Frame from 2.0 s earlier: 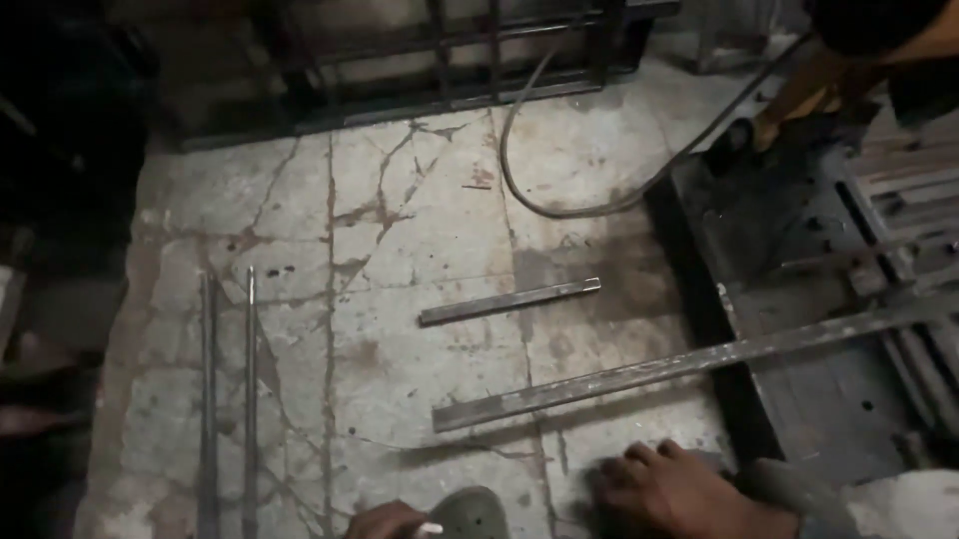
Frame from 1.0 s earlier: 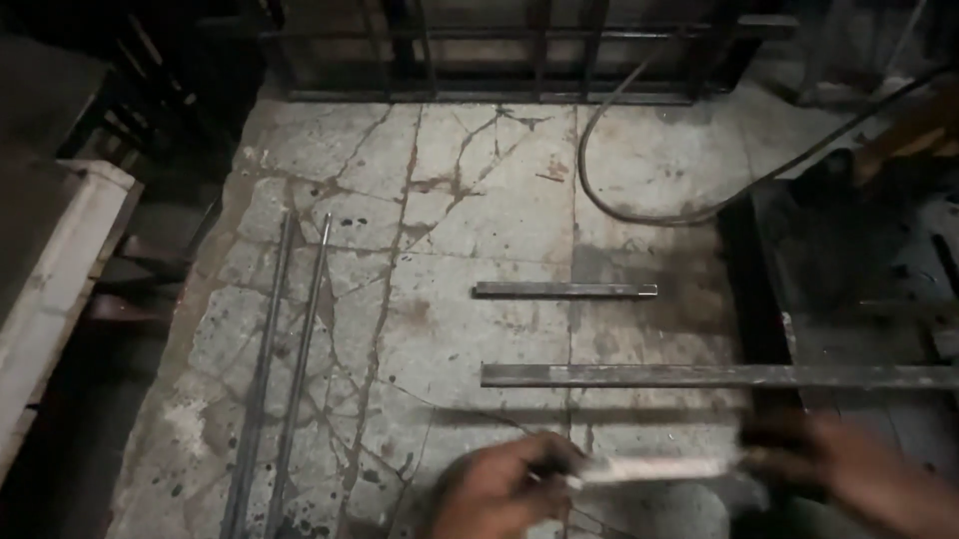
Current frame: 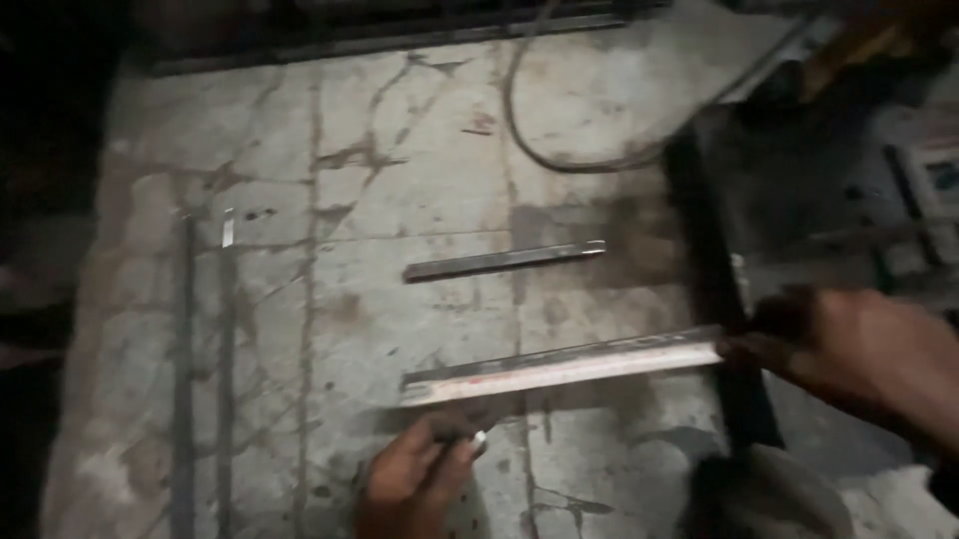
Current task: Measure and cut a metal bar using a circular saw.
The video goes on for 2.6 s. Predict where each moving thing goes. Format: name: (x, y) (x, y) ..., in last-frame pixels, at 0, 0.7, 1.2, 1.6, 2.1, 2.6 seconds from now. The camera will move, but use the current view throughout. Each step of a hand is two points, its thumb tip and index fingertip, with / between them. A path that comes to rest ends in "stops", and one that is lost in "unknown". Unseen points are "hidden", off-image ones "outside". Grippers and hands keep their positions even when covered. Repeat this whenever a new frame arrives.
tape measure: (734, 344) (746, 339) (750, 351) (760, 350) (777, 343) (772, 344)
small white chalk stick: (478, 440) (670, 325) (690, 324) (739, 327) (764, 327) (750, 328)
left hand: (466, 448)/(471, 436) (657, 334)/(665, 312) (675, 331)/(676, 316) (718, 332)/(724, 313) (750, 327)/(748, 306) (715, 329)/(734, 289)
right hand: (748, 351)/(796, 345) (780, 342)/(809, 310) (789, 349)/(814, 327) (795, 345)/(831, 295) (792, 346)/(821, 315) (797, 347)/(814, 308)

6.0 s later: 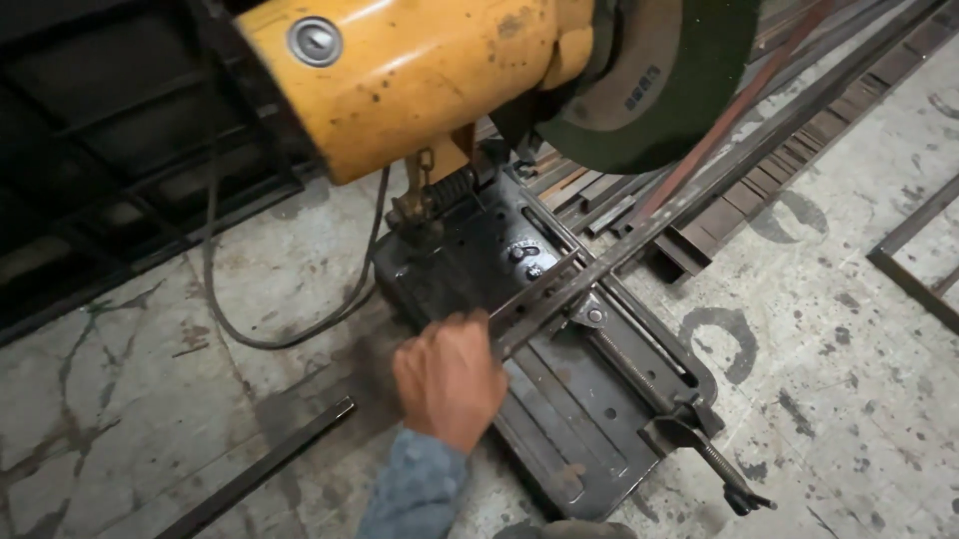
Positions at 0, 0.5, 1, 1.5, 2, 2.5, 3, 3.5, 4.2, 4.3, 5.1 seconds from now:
long square steel tube: (547, 310) (534, 281) (503, 290) hidden hidden hidden hidden hidden hidden hidden hidden
yellow chop saw: (509, 97) (509, 97) (558, 144) (546, 205) (539, 211) (533, 218) (525, 222) (522, 232) (510, 212) (504, 201) (495, 224)
left hand: (491, 359)/(481, 338) (482, 328)/(474, 323) (476, 333)/(457, 313) (466, 314)/(435, 303) (467, 314)/(423, 299) (474, 309)/(443, 300) (467, 309)/(440, 296) (473, 323)/(443, 311) (470, 327)/(418, 310) (457, 315)/(418, 305) (456, 316)/(390, 286)

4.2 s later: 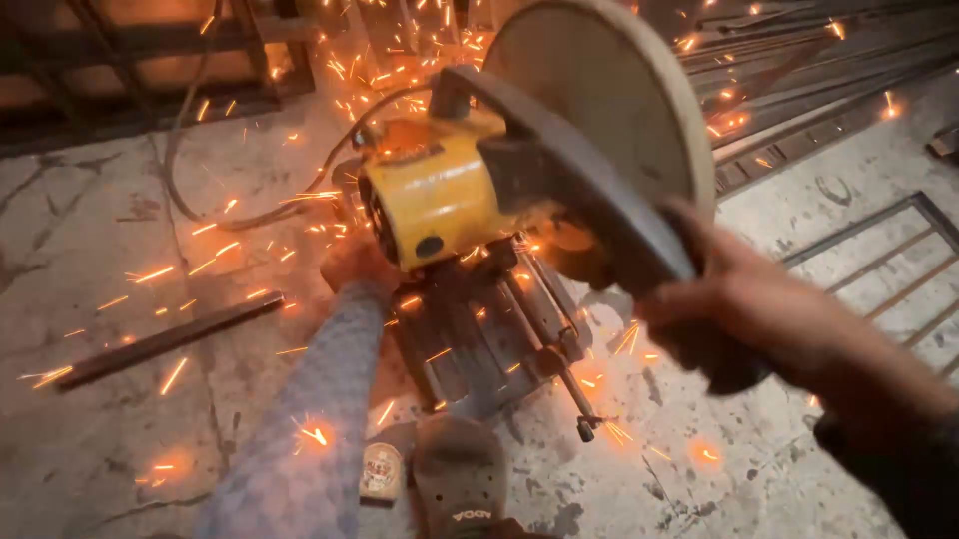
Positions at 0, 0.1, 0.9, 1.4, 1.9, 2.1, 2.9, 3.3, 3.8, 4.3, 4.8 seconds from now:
yellow chop saw: (502, 180) (501, 167) (494, 183) (496, 159) (497, 184) (497, 183) (513, 191) (526, 188) (528, 197) (533, 205) (534, 209)
left hand: (422, 274)/(378, 247) (414, 261)/(380, 243) (412, 262)/(358, 217) (404, 234)/(393, 231) (422, 244)/(401, 227) (421, 245)/(391, 226) (425, 241)/(392, 226) (426, 247)/(399, 224) (407, 231)/(399, 203) (407, 219)/(404, 216) (424, 215)/(411, 217)
right hand: (629, 313)/(632, 232) (641, 283)/(649, 194) (617, 336)/(619, 251) (641, 267)/(646, 178) (634, 327)/(644, 233) (619, 330)/(630, 244) (637, 332)/(633, 256) (640, 318)/(644, 266) (656, 322)/(652, 274) (645, 370)/(655, 283) (622, 371)/(653, 282)

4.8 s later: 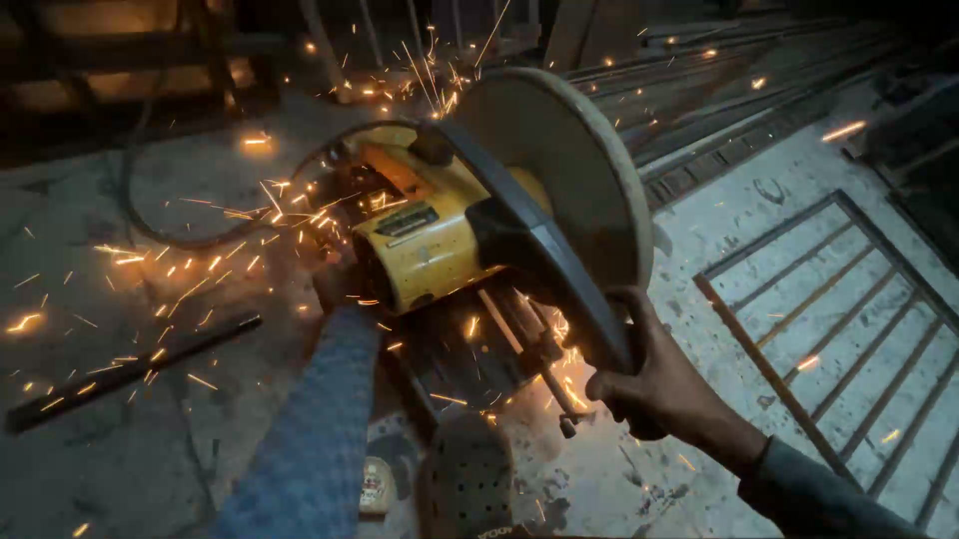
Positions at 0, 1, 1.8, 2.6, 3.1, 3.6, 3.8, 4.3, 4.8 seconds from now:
long square steel tube: hidden (455, 275) (559, 338) (554, 345) (548, 345) (506, 325) (460, 298) (397, 300) (393, 306)
yellow chop saw: (482, 240) (501, 139) (472, 125) (467, 133) (464, 138) (464, 150) (463, 143) (450, 145) (439, 135)
left hand: (373, 252)/(360, 256) (441, 306)/(448, 294) (546, 301)/(557, 287) (562, 308)/(533, 286) (561, 321)/(529, 288) (524, 334)/(503, 300) (477, 303)/(472, 282) (462, 245)/(458, 258) (465, 259)/(458, 274)
right hand: (580, 385)/(599, 298) (578, 43)/outside (570, 59)/outside unknown

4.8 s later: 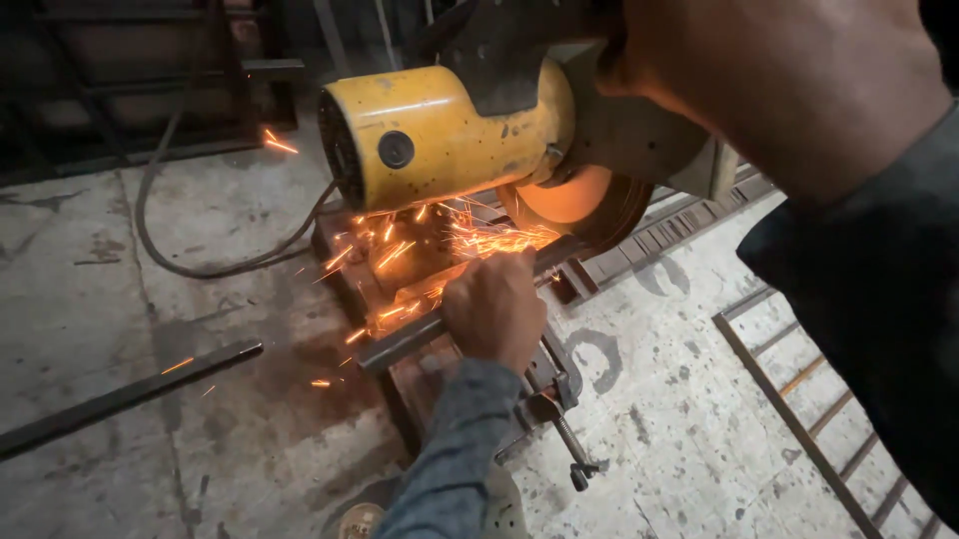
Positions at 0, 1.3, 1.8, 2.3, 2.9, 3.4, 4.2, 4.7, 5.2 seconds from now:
long square steel tube: (457, 311) (504, 314) (449, 297) (594, 355) (590, 347) (603, 360) (617, 367) (602, 359) (460, 308)
yellow chop saw: (517, 138) (538, 149) (534, 149) (530, 148) (540, 145) (536, 147) (550, 150) (564, 152) (549, 152)
left hand: (528, 265)/(520, 281) (522, 318)/(499, 296) (515, 269)/(512, 271) (603, 329)/(561, 277) (596, 335)/(565, 288) (612, 338)/(570, 287) (626, 315)/(598, 290) (613, 328)/(594, 296) (528, 274)/(528, 271)
right hand: (621, 62)/outside (636, 48)/outside unknown

